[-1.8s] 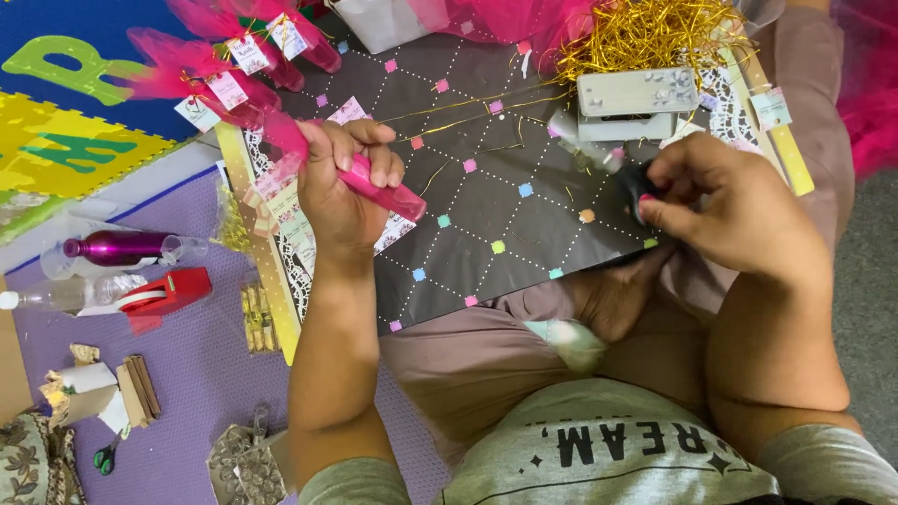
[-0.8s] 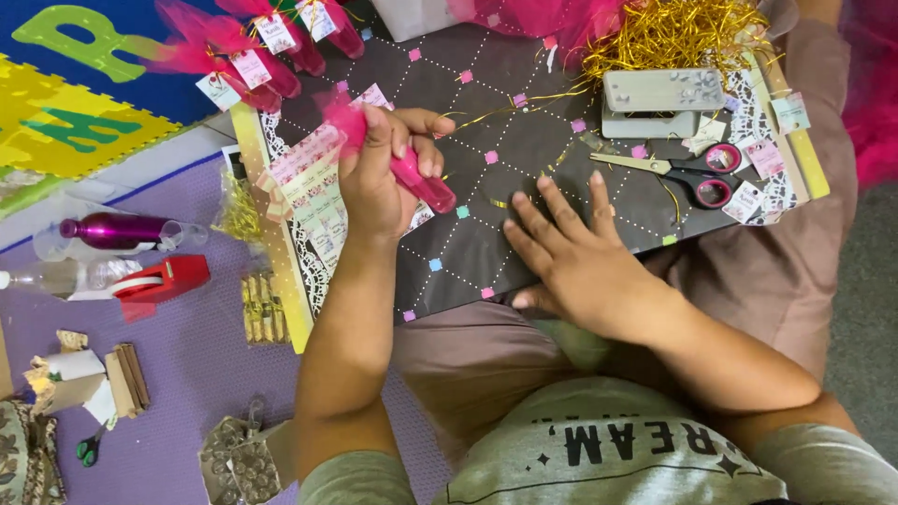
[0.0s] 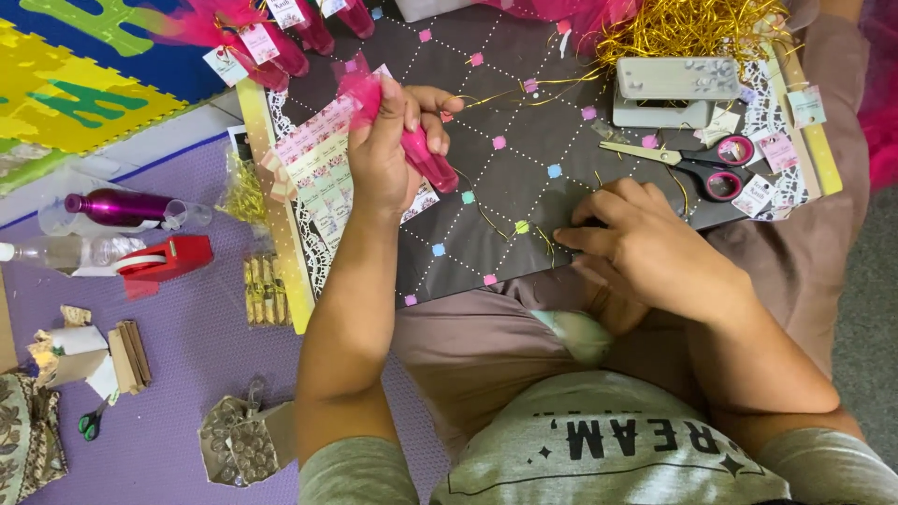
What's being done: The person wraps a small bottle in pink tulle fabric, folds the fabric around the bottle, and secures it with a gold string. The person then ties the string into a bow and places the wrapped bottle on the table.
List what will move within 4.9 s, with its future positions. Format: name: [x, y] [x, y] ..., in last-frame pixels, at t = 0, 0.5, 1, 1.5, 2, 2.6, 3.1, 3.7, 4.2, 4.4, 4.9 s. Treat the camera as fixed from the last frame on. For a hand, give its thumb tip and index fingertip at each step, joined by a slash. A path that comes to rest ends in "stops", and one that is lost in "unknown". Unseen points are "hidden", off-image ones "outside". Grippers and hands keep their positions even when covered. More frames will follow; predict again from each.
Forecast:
small bottle wrapped in pink tulle: [407, 139] [404, 135] [396, 131] [492, 186] [479, 178] [472, 175] [478, 178] [470, 174] [477, 179] [475, 182] [460, 164]
gold string piece: [547, 241] [555, 246] [553, 234] [574, 215] [671, 135] [587, 162] [543, 201] [545, 196] [563, 175] [567, 165] [607, 140]
left hand: [383, 88]/[410, 130] [379, 85]/[405, 124] [370, 89]/[398, 125] [513, 144]/[501, 195] [497, 137]/[506, 147] [484, 129]/[481, 175] [494, 134]/[489, 185] [485, 126]/[483, 179] [497, 141]/[492, 188] [499, 146]/[492, 190] [470, 123]/[502, 113]
right hand: [586, 270]/[558, 238] [590, 256]/[564, 247] [579, 274]/[545, 266] [592, 206]/[593, 203] [762, 121]/[771, 111] [639, 171]/[640, 149] [594, 219]/[573, 190] [568, 229]/[572, 230] [613, 184]/[607, 180] [627, 164]/[621, 167] [713, 109]/[713, 112]

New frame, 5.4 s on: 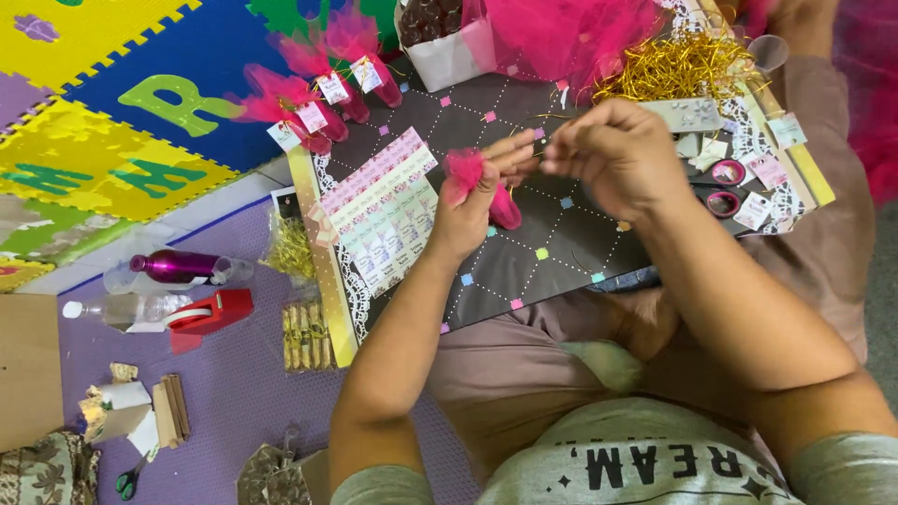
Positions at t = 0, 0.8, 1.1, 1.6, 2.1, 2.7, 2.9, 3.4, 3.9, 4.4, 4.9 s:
small bottle wrapped in pink tulle: [485, 191] [489, 189] [488, 190] [476, 188] [468, 181] [470, 177] [467, 179] [475, 180] [507, 168] [511, 157] [508, 150]
gold string piece: [536, 156] [503, 168] hidden hidden hidden hidden hidden hidden hidden [503, 190] [504, 169]
left hand: [492, 166]/[530, 151] [481, 165]/[503, 117] [497, 175]/[511, 118] [493, 171]/[486, 116] [478, 159]/[481, 113] [491, 160]/[483, 107] [490, 160]/[479, 111] [501, 169]/[484, 114] [492, 172]/[497, 151] [501, 175]/[507, 178] [521, 189]/[527, 194]
right hand: [574, 132]/[584, 133] [508, 162]/[508, 162] [504, 163]/[507, 166] [491, 200]/[486, 183] [490, 197]/[480, 175] [481, 188]/[485, 180] [480, 190]/[480, 186] [488, 183]/[485, 178] [499, 169]/[505, 161] [511, 160]/[518, 155] [518, 161]/[514, 159]

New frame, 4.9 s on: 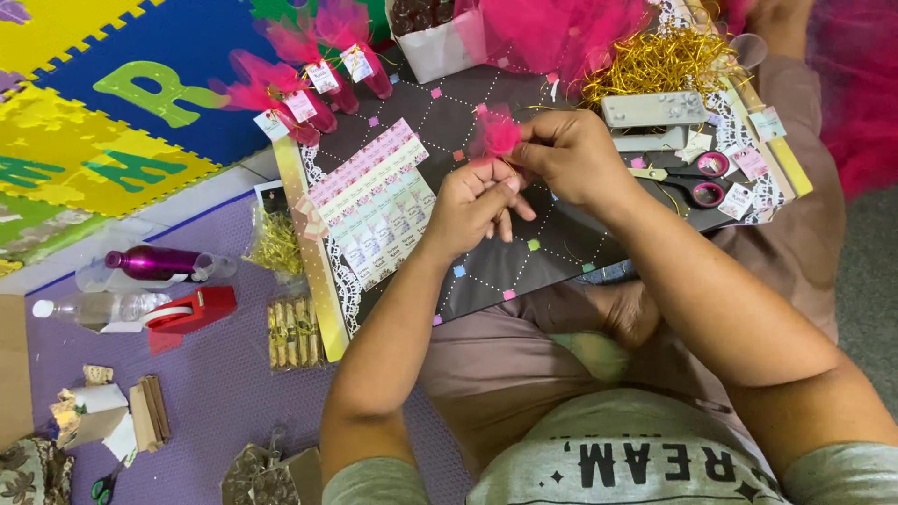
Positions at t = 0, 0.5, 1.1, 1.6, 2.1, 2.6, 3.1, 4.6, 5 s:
small bottle wrapped in pink tulle: [500, 143] [501, 157] [502, 155] [487, 155] [475, 154] [485, 162] [493, 173] [482, 176] [482, 176]
gold string piece: [495, 161] [531, 202] [511, 175] [494, 153] [492, 181] [497, 170] [504, 183] [514, 198] [513, 200]
left hand: [513, 182]/[518, 186] [542, 216]/[546, 224] [517, 149]/[517, 109] [462, 131]/[486, 150] [471, 132]/[487, 153] [484, 145]/[493, 158] [498, 160]/[501, 165] [474, 154]/[485, 163] [474, 155]/[487, 160]
right hand: [510, 154]/[505, 151] [511, 162]/[499, 154] [507, 159]/[499, 152] [498, 163]/[496, 146] [495, 176]/[497, 156] [493, 195]/[492, 176] [498, 208]/[496, 192] [519, 196]/[513, 180] [525, 202]/[522, 198]

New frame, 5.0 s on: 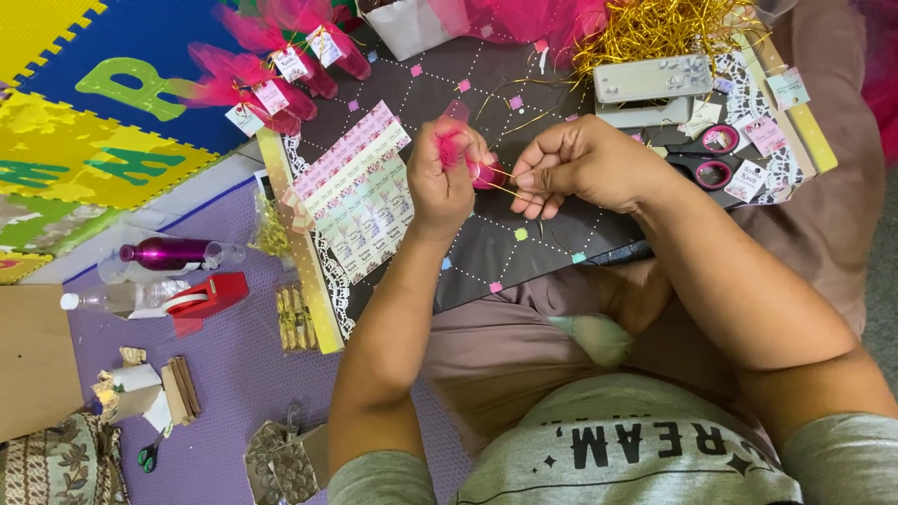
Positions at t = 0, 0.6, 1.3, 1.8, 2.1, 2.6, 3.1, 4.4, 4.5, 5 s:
gold string piece: [505, 184] [511, 184] [522, 171] [518, 190] [518, 163] [492, 166] [489, 166] [497, 141] [501, 139] [493, 136]
left hand: [457, 137]/[472, 141] [456, 135]/[470, 141] [456, 135]/[470, 143] [457, 130]/[467, 133] [450, 128]/[463, 131] [447, 130]/[461, 134] [449, 129]/[461, 131] [468, 149]/[470, 132] [469, 147]/[472, 134] [468, 156]/[465, 149]
right hand: [521, 184]/[519, 178] [533, 194]/[529, 192] [552, 166]/[551, 179] [547, 194]/[548, 212] [555, 152]/[551, 170] [514, 139]/[510, 158] [481, 184]/[478, 149] [474, 169]/[475, 153] [476, 166]/[476, 150] [479, 162]/[475, 149]

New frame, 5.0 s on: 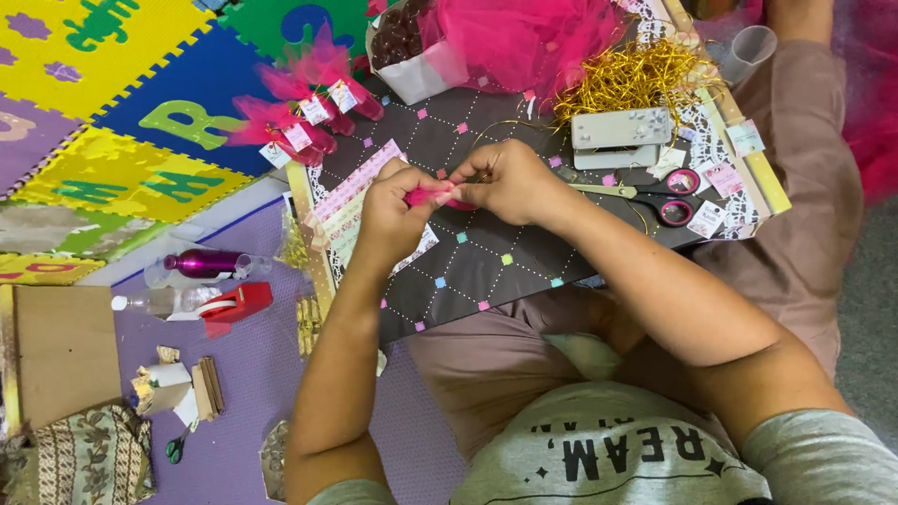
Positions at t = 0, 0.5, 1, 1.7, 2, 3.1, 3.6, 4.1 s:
right hand: [458, 199]/[456, 188] [496, 148]/[491, 148] [487, 172]/[488, 168] [465, 171]/[465, 174] [463, 168]/[465, 173] [475, 182]/[472, 179] [488, 193]/[496, 180] [477, 173]/[477, 163]

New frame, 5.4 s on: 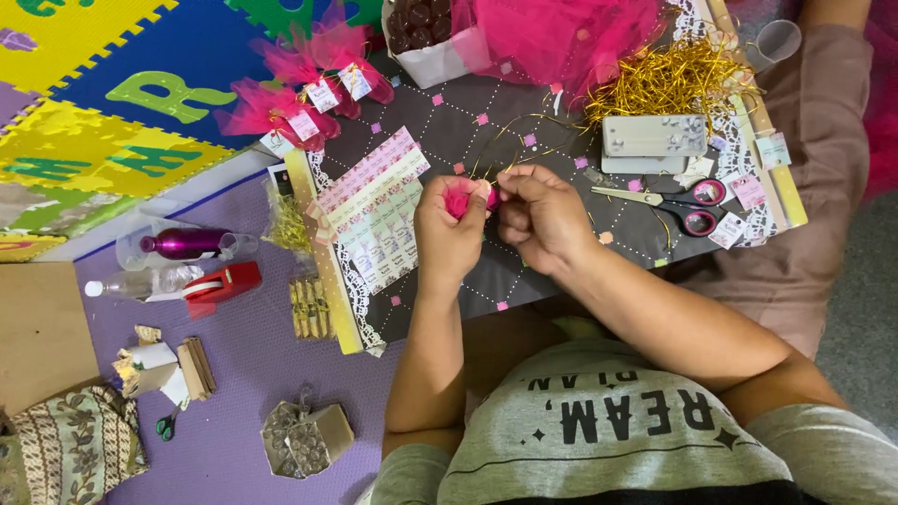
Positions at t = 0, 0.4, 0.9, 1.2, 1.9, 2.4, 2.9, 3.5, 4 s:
gold string piece: [490, 174] [497, 179] [501, 194] [502, 206] [494, 190] [498, 178] [496, 178] [496, 171] [500, 170]
left hand: [481, 194]/[477, 191] [487, 193]/[481, 192] [493, 198]/[486, 196] [493, 198]/[486, 197] [491, 197]/[484, 197] [494, 203]/[487, 200] stops
right hand: [499, 175]/[501, 176] [510, 185]/[504, 193] [509, 202]/[505, 209] [511, 210]/[511, 215] [500, 209]/[502, 210] [501, 171]/[508, 171] [493, 169]/[502, 166] [502, 179]/[498, 171] [503, 180]/[507, 168]

